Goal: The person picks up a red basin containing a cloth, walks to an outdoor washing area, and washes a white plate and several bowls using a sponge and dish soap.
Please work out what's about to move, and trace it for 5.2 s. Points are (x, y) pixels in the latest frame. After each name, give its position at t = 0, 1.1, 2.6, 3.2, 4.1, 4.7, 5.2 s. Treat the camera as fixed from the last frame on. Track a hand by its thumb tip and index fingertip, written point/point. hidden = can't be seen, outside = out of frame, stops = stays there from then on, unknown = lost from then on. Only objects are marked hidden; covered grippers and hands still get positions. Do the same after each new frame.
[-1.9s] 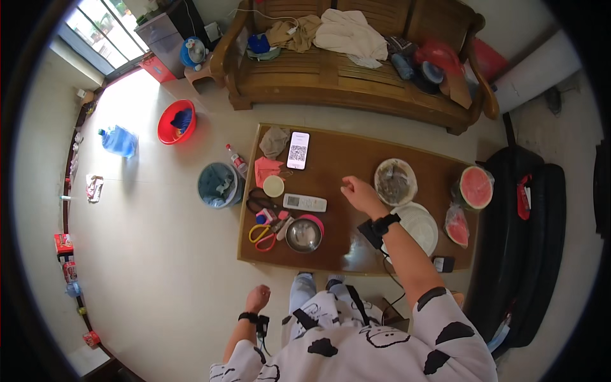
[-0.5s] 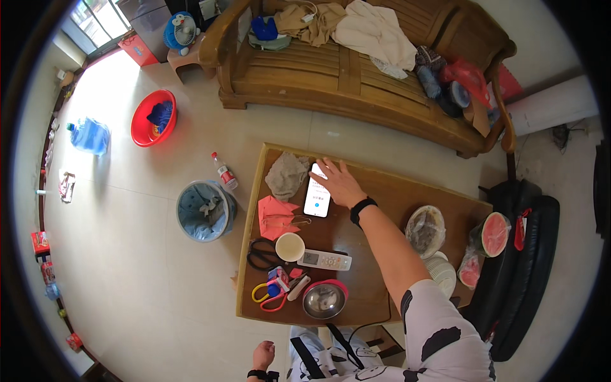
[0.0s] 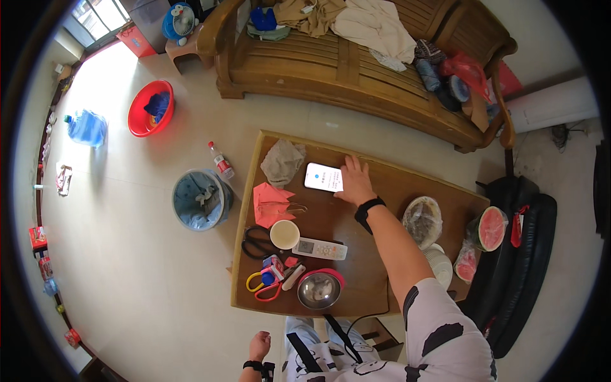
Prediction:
smartphone with white or purple screen: (327, 179) (345, 189) stops
steel bowl nested in pink bowl: (320, 289) (319, 286) (325, 290) (327, 290) (328, 290) (332, 292) (382, 265)
left hand: (269, 337)/(268, 335) (305, 298)/(299, 283) (304, 300)/(298, 283) (305, 300)/(300, 282) (307, 300)/(300, 280) (307, 300)/(302, 277) (340, 270)/(337, 252)
right hand: (341, 192)/(346, 170) (362, 349)/(366, 337) (366, 224)/(365, 203) (356, 228)/(356, 210) (357, 224)/(359, 206) (363, 297)/(369, 283) (364, 330)/(368, 321)

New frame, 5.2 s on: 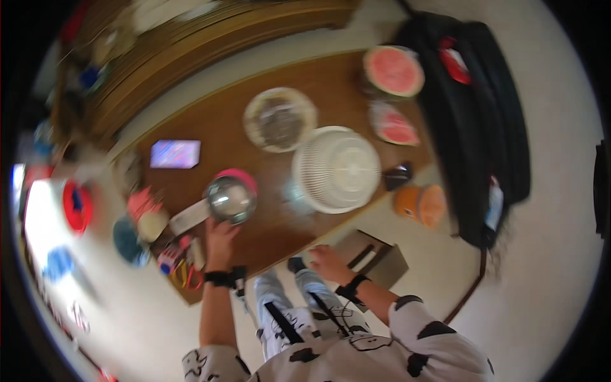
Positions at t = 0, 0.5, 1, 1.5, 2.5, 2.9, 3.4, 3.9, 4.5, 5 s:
steel bowl nested in pink bowl: (231, 198) (233, 171) stops
black smartphone with green screen: (397, 176) (397, 176) (397, 176) (389, 173) (386, 268) (372, 290) (374, 282) (379, 279) stops
left hand: (227, 223)/(218, 207) (223, 205)/(216, 199) (293, 217)/(286, 210) (314, 234)/(299, 228) (290, 264)/(280, 252) (283, 286)/(275, 277) (290, 287)/(283, 278) (291, 289)/(291, 285) (221, 309)/(221, 308) (137, 258)/(131, 246)
right hand: (312, 263)/(311, 252) (327, 254)/(333, 238) (347, 199)/(357, 190) (391, 176)/(383, 166) (374, 270)/(387, 271) (359, 290)/(371, 296) (361, 284)/(376, 289) (357, 274)/(358, 274) (307, 279)/(310, 278) (283, 277)/(287, 272)

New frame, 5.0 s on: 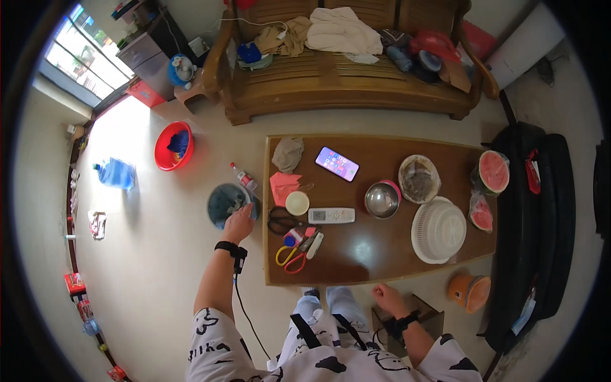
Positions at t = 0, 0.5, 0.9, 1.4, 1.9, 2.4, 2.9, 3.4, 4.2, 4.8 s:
gray cleaning rag: (287, 154) (286, 151) (281, 149) (399, 263) (454, 294) (495, 240) (478, 244) (463, 251) (451, 256) (455, 257)
left hand: (252, 220)/(252, 209) (283, 173)/(290, 157) (267, 151)/(269, 144) (365, 253)/(368, 243) (429, 297)/(434, 293) (425, 291)/(423, 286) (415, 295)/(413, 292) (380, 304)/(378, 300) (371, 307)/(368, 303) (411, 282)/(406, 281)
right hand: (372, 294)/(375, 292) (370, 308)/(373, 308) (371, 305)/(374, 305) (392, 299)/(418, 277) (450, 291)/(445, 282) (482, 244)/(488, 237) (469, 254)/(470, 245) (455, 261)/(456, 254) (444, 269)/(443, 259) (441, 270)/(440, 263)

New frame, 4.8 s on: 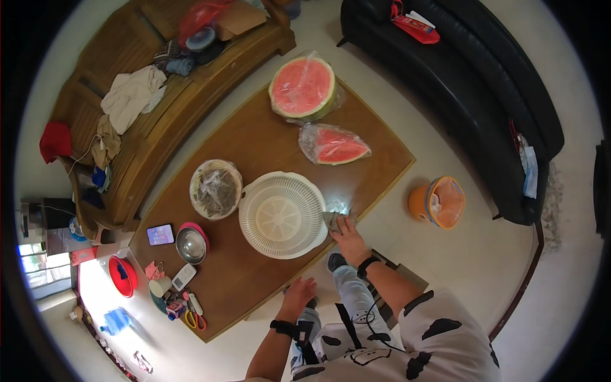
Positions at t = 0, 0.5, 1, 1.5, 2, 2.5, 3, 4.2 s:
gray cleaning rag: (336, 221) (359, 191) (374, 152) (334, 206) (343, 227) (355, 218) (340, 238) (252, 280)
left hand: (301, 281)/(304, 277) (294, 257)/(299, 256) (295, 261)/(295, 257) (307, 272)/(315, 270) (319, 254)/(327, 246) (323, 252)/(333, 246) (312, 264)/(321, 259) (278, 296)/(283, 292)
right hand: (339, 240)/(332, 232) (368, 207)/(367, 186) (369, 169)/(364, 152) (339, 222)/(326, 213) (363, 238)/(350, 226) (359, 237)/(354, 218) (346, 252)/(337, 237) (263, 287)/(245, 280)

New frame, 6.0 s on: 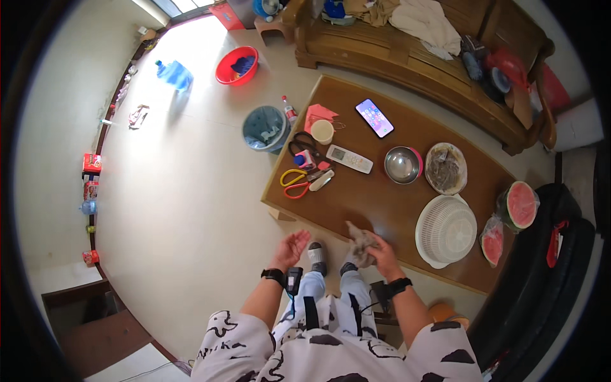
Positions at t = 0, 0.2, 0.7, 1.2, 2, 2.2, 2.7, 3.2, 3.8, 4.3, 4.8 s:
gray cleaning rag: (360, 244) (372, 249) (289, 237) (245, 182) (196, 62) (208, 35) (230, 7) outside (332, 65) (329, 73) (347, 128)
left hand: (291, 233)/(302, 230) (248, 209)/(259, 203) (232, 123)/(242, 125) (229, 132)/(234, 125) (185, 69)/(199, 65) (199, 42)/(212, 33) (231, 7)/(239, 7) outside/(289, 3) (354, 44)/(358, 54) (389, 101)/(395, 114) (405, 159)/(409, 164)
right hand: (366, 250)/(363, 235) (378, 253)/(377, 238) (293, 243)/(303, 232) (250, 185)/(255, 177) (200, 64)/(203, 59) (210, 42)/(216, 38) (215, 14)/outside outside (332, 66)/(335, 78) (324, 74)/(322, 85) (348, 128)/(334, 142)

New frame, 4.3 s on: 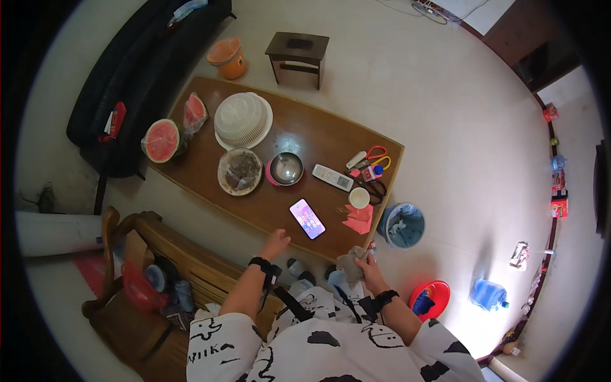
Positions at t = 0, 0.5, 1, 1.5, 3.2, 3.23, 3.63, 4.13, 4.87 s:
smartphone with white or purple screen: (307, 219) (307, 219) (307, 219) (307, 219) (307, 219) (307, 219) (307, 219) (309, 219) (272, 203)
steel bowl nested in pink bowl: (285, 169) (288, 168) (274, 179) (248, 182) (287, 139) stops
gray cleaning rag: (352, 263) (338, 204) (317, 150) (310, 119) (344, 243) (344, 243) (350, 247) (341, 244) (308, 196)
white remote control: (332, 178) (332, 178) (332, 178) (332, 178) (336, 180) (334, 180) (315, 158) stops
left hand: (291, 240)/(286, 229) (280, 183)/(276, 181) (265, 195)/(267, 188) (238, 201)/(239, 196) (319, 183)/(330, 167) (318, 183)/(329, 167) (313, 196)/(323, 176) (306, 226)/(323, 221) (270, 219)/(268, 188)
right hand: (358, 259)/(358, 251) (338, 202)/(349, 192) (316, 162)/(319, 148) (303, 123)/(306, 108) (345, 256)/(347, 242) (345, 258)/(348, 244) (348, 259)/(354, 246) (334, 252)/(348, 242) (300, 210)/(300, 196)

